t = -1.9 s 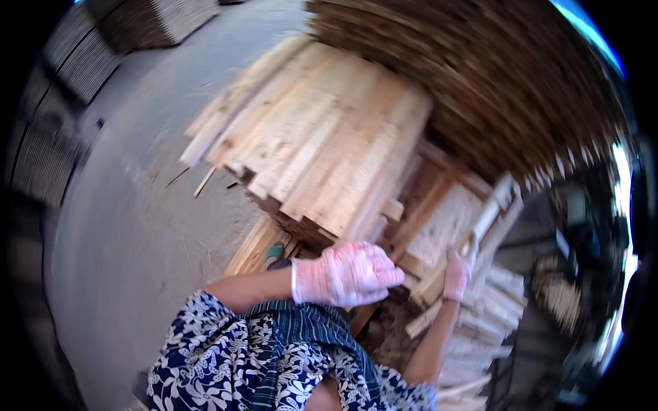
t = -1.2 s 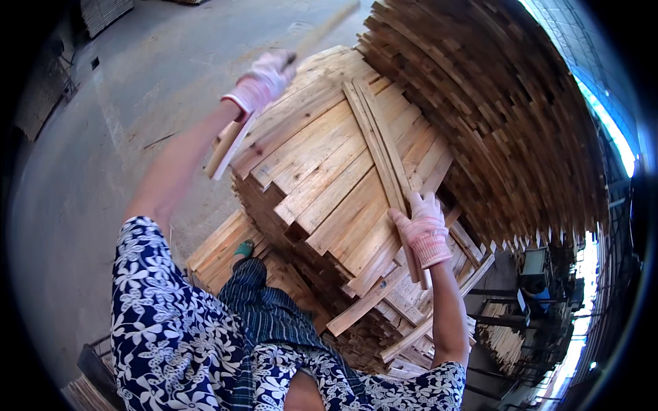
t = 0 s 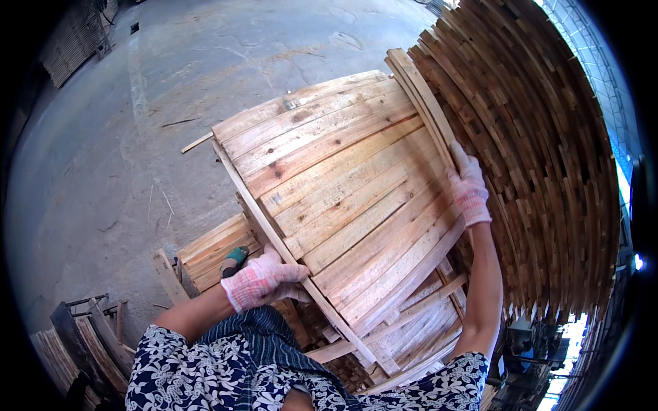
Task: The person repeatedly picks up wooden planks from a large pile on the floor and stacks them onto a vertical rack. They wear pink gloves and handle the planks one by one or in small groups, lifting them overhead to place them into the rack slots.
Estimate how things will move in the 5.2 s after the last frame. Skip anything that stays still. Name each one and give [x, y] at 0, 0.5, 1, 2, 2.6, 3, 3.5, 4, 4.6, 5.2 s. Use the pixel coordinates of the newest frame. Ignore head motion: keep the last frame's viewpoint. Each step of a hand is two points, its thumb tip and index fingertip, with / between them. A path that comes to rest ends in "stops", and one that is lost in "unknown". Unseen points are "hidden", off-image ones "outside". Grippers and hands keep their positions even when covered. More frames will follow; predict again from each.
bundle of narrow wooden strips: [430, 115] [412, 121] [427, 137] [427, 137] [427, 137] [427, 137] [427, 137] [427, 137] [411, 116] [443, 165]
pale wooden slat: [293, 269] [270, 250] [287, 229] [300, 151] [380, 294] [358, 230] [319, 197] [304, 203] [303, 214] [356, 262]
yellowish wooden plank: hidden hidden outside outside [428, 377] [375, 293] [318, 198] [306, 193] [312, 207] [362, 262]
left hand: [306, 272]/[309, 247] [283, 258]/[285, 251] [284, 163]/[291, 170] [320, 125]/[307, 119] [397, 282]/[398, 279] [368, 246]/[361, 227] [332, 232]/[364, 204] [305, 226]/[333, 195] [296, 230]/[328, 217] [387, 353]/[407, 335]
right hand: [449, 171]/[453, 143] [426, 156]/[425, 134] [447, 361]/[469, 358] outside [359, 374]/[377, 334] [365, 352]/[388, 311] [373, 290]/[374, 260] [398, 219]/[407, 182] [415, 140]/[421, 117] [420, 350]/[438, 350]

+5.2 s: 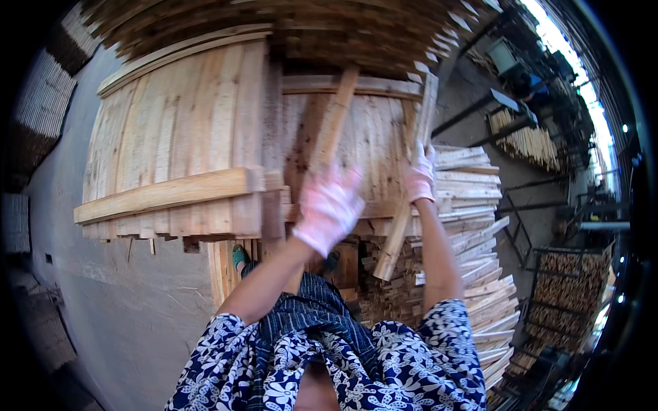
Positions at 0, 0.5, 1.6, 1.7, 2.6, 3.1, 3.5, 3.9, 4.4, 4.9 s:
long orange-brown plank: [323, 159] [344, 162] [430, 154] [415, 149] [419, 161] [427, 170] [402, 170] [410, 180] [414, 179] [458, 206]
long pale wooden slats: [413, 180] [379, 147] [447, 171] [433, 164] [426, 167] [431, 175] [404, 174] [411, 184] [416, 183] [461, 210]
thin pale wooden plank: hidden hidden [495, 208] [493, 216] [465, 234] [463, 231] [463, 231] [463, 231] [463, 231] hidden
small bunch of whitish planks: hidden [481, 239] [481, 239] [481, 239] [481, 239] [473, 239] [474, 235] [471, 234] [472, 232] [498, 252]
left hand: [356, 201]/[351, 166] [359, 163]/[350, 128] [434, 174]/[422, 132] [421, 175]/[405, 126] [417, 213]/[401, 157] [417, 229]/[406, 172] [390, 236]/[383, 181] [396, 241]/[391, 190] [397, 245]/[389, 198] [460, 230]/[450, 187]
right hand: [402, 159]/[420, 141] [414, 162]/[420, 153] [448, 230]/[472, 218] [453, 231]/[475, 225] [425, 240]/[441, 249] [421, 235]/[436, 251] [407, 246]/[432, 242] [413, 249]/[434, 241] [412, 247]/[430, 239] [464, 275]/[468, 271]

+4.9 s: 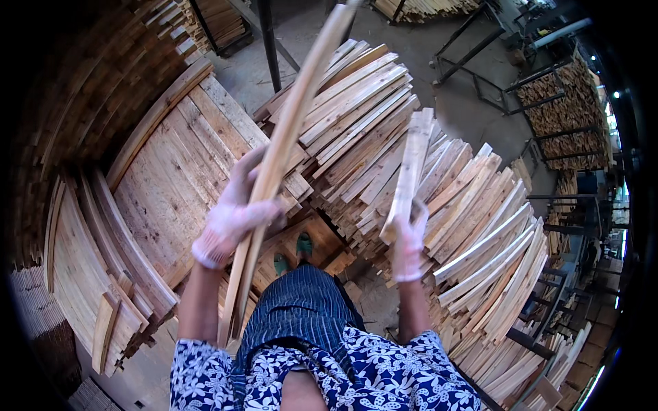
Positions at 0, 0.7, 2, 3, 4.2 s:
long orange-brown plank: [269, 175] [361, 214] [98, 343] [64, 328] [64, 328]
long pale wooden slats: [278, 177] [370, 210] [97, 332] [66, 321] [66, 321]
small bunch of whitish planks: [410, 173] [360, 233] [94, 347] [59, 317] [59, 317]
left hand: [285, 209]/[266, 148] [381, 216]/[382, 207] [88, 316]/[77, 320] [78, 232]/[70, 233] [79, 235]/[73, 236]
right hand: [398, 214]/[412, 199] [343, 298]/[355, 275] [158, 382]/[132, 365] [166, 138]/[164, 135] [149, 71]/[151, 81]

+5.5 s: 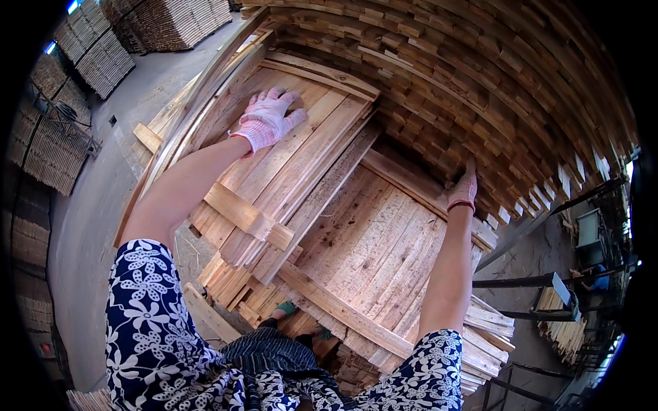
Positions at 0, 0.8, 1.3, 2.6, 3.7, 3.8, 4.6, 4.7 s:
tan wooden board: [453, 183] [452, 187] [480, 187] [455, 181] [455, 195] stops
left hand: [300, 115]/[293, 97] [307, 118]/[299, 100] [322, 115]/[316, 96] [298, 117]/[291, 97] [396, 378]/[422, 369] outside outside outside
right hand: [470, 155]/[463, 161] [472, 170]/[463, 174] [479, 189]/[487, 180] [444, 186]/[465, 187] outside outside outside outside

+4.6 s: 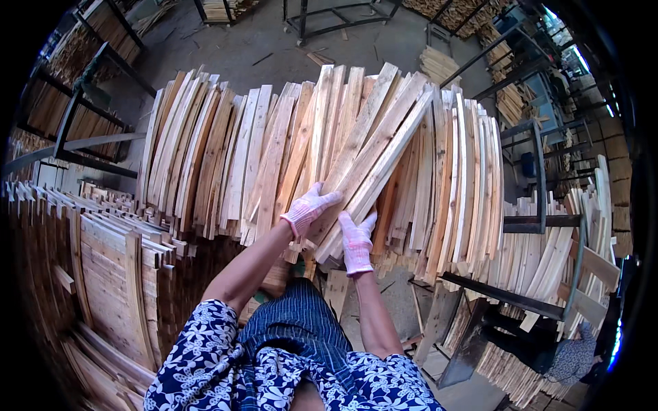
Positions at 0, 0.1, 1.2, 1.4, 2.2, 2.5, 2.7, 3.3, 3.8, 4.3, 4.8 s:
bunch of light wooden planks: [368, 159] [366, 163] [104, 332] [108, 333] [114, 321] [115, 325] [110, 327] [113, 328] [119, 317] [129, 352] [125, 330]
left hand: [339, 198]/[321, 188] [336, 200]/[320, 191] [141, 340]/[142, 333] [132, 332]/[124, 338] [129, 329]/[128, 339] [129, 323]/[126, 333] [111, 318]/[115, 332] [115, 319]/[104, 325] [121, 304]/[117, 304] [165, 356]/[150, 359] [169, 371]/[154, 367]
right hand: [338, 214]/[373, 214] [341, 222]/[369, 219] [112, 327]/[113, 310] [111, 319]/[109, 303] [114, 296]/[123, 283] [110, 302]/[96, 283] [102, 318]/[88, 306] [119, 295]/[101, 287] [116, 297]/[100, 282] [130, 338]/[111, 316] [123, 303]/[118, 298]

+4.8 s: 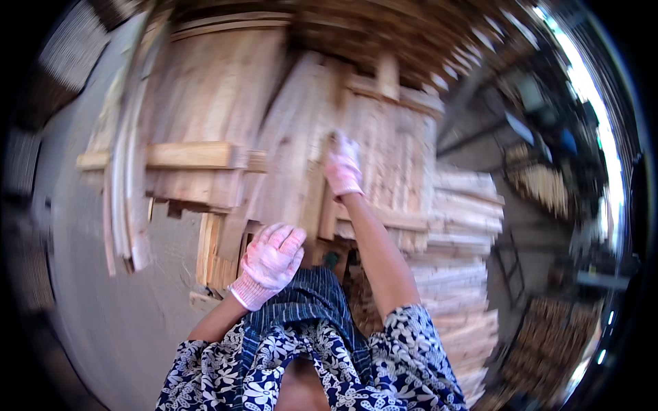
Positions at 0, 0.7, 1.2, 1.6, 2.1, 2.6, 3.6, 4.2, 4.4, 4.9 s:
bunch of orange and tan planks: hidden [461, 336] [459, 334] [462, 323] [464, 325] [422, 330] [448, 241] [389, 160] [387, 160] [391, 165]
thin dark wooden strip: hidden hidden hidden hidden hidden hidden [504, 234] [467, 149] [530, 230] hidden
left hand: [294, 254]/[299, 235] [405, 339]/[416, 332] [434, 343]/[439, 315] [446, 324]/[435, 307] [445, 321]/[432, 317] [394, 339]/[390, 318] [406, 302]/[401, 258] [363, 200]/[336, 172] [364, 180]/[340, 155] [379, 169]/[347, 153]
right hand: [326, 147]/[329, 136] [424, 346]/[427, 364] [419, 338]/[418, 353] [431, 331]/[430, 339] [438, 328]/[435, 336] [396, 349]/[387, 351] [439, 283]/[436, 268] [443, 206]/[440, 206] [512, 242]/[519, 253] [390, 162]/[424, 142]

